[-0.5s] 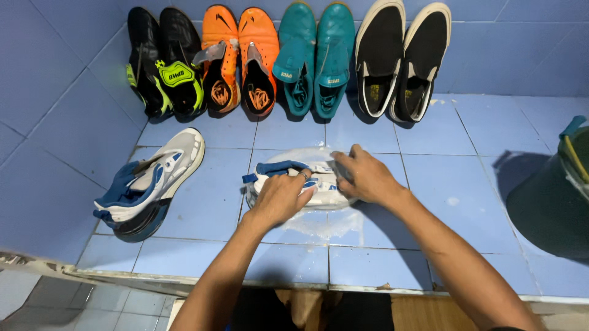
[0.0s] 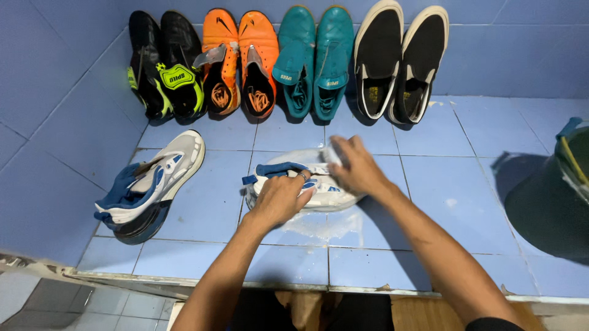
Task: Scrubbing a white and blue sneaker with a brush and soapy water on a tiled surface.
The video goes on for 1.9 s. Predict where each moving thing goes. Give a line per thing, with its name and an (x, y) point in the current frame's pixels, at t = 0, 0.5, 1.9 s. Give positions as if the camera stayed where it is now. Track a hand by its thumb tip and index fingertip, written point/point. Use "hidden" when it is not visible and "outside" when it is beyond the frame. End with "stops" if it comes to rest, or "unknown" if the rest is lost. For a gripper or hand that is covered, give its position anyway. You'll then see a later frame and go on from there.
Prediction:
white scrub brush: (334, 155) (347, 158) (336, 160)
right hand: (332, 168)/(331, 138) (339, 166)/(348, 136) (335, 170)/(331, 143)

